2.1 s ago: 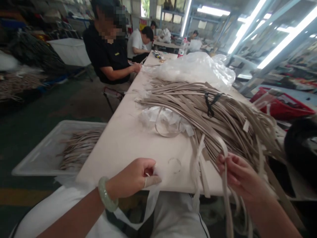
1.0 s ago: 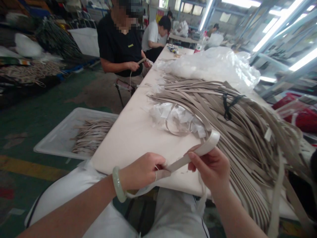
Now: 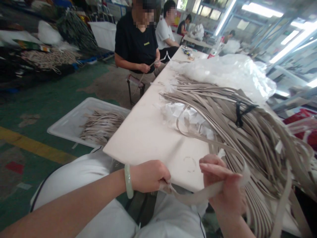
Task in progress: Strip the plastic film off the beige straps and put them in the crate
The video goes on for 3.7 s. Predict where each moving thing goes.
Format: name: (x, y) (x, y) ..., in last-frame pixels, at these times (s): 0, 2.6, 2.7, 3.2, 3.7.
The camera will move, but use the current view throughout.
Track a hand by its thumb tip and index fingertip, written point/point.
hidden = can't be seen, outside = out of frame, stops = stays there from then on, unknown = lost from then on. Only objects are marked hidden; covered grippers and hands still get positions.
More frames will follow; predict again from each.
beige strap: (243, 169) (214, 173) (209, 169) (166, 191) (187, 147)
clear plastic film sleeve: (166, 189) (141, 186) (144, 181) (173, 159) (174, 140)
left hand: (169, 190)/(169, 192) (173, 192)/(163, 196) (176, 184)/(165, 191) (185, 148)/(177, 161) (182, 133)/(181, 143)

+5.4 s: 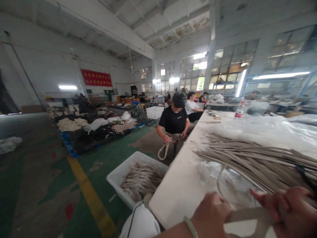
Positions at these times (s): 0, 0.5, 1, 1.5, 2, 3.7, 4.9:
beige strap: (248, 214) (153, 200) (145, 168) hidden hidden hidden hidden
clear plastic film sleeve: (238, 217) (143, 193) (139, 166) hidden hidden hidden hidden
clear plastic film sleeve: hidden hidden hidden hidden (209, 174) (212, 207) (230, 231)
left hand: outside/(228, 218) (131, 172)/(135, 177) (125, 155)/(126, 157) (171, 170)/(170, 169) (210, 173)/(207, 171) (225, 237)/outside (233, 205)/(226, 207)

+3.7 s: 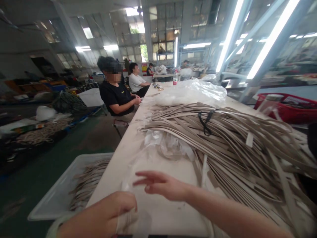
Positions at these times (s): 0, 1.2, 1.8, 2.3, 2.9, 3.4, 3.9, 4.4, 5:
beige strap: hidden hidden (232, 158) (188, 155) (162, 152) (166, 167) (172, 190) (173, 198) (179, 203)
clear plastic film sleeve: (130, 192) (152, 196) (134, 214) (128, 229) (130, 229) outside outside outside outside
left hand: (135, 219)/(126, 232) (152, 173)/(151, 175) (150, 182)/(145, 186) (160, 203)/(151, 203) (159, 204)/(155, 208) (159, 231)/(149, 227) (157, 237)/(151, 230) outside/(151, 230) (163, 231)/(162, 223)
right hand: (146, 188)/(139, 175) (156, 189)/(156, 200) (238, 163)/(236, 165) (188, 174)/(190, 175) (155, 193)/(155, 184) (156, 198)/(152, 194) (174, 172)/(162, 179) (175, 175)/(170, 187) (170, 192)/(161, 197)

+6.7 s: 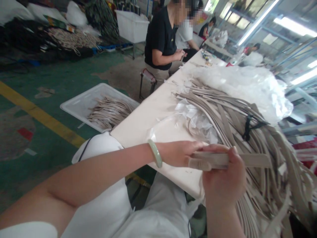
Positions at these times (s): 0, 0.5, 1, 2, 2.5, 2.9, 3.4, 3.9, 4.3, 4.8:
beige strap: (213, 161) (203, 159) (152, 97) hidden hidden hidden hidden hidden hidden hidden
clear plastic film sleeve: (199, 163) (190, 171) (140, 117) hidden hidden hidden hidden hidden hidden hidden
beige strap: hidden hidden hidden hidden hidden hidden hidden hidden (252, 172) (244, 145)
clear plastic film sleeve: hidden hidden hidden hidden (168, 129) (174, 138) (183, 151) (175, 153) (182, 163) (168, 167)
left hand: (209, 162)/(212, 150) (198, 174)/(185, 188) (135, 110)/(138, 110) (122, 100)/(123, 99) (145, 147)/(144, 149) unknown
right hand: (233, 152)/(210, 154) (241, 118)/(239, 127) unknown

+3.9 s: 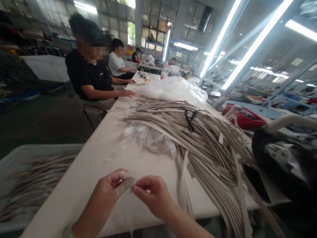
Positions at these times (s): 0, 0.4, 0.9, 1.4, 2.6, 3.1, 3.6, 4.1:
beige strap: hidden (209, 154) (183, 145) (169, 145) (151, 161) (157, 184) (152, 200) (148, 211)
clear plastic film sleeve: (129, 198) (135, 211) (119, 234) (117, 225) outside outside outside outside
left hand: (136, 180)/(133, 183) (140, 190)/(127, 197) (140, 188)/(140, 191) (142, 193)/(134, 197) (141, 225)/(138, 224) (140, 224)/(142, 217) (138, 226)/(140, 218) (140, 222)/(144, 213)
right hand: (134, 185)/(133, 189) (214, 156)/(209, 158) (181, 154)/(182, 160) (156, 169)/(160, 169) (151, 167)/(141, 169) (162, 156)/(146, 163) (171, 155)/(154, 161) (165, 182)/(148, 183)

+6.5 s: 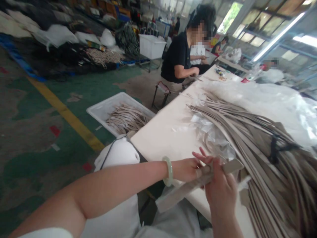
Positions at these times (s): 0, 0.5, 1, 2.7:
beige strap: (193, 184) (212, 156) (155, 117) hidden
clear plastic film sleeve: (171, 198) (198, 162) (127, 102) hidden
left hand: (211, 175)/(210, 180) (201, 176)/(190, 167) (123, 97)/(126, 98) (167, 151)/(166, 153)

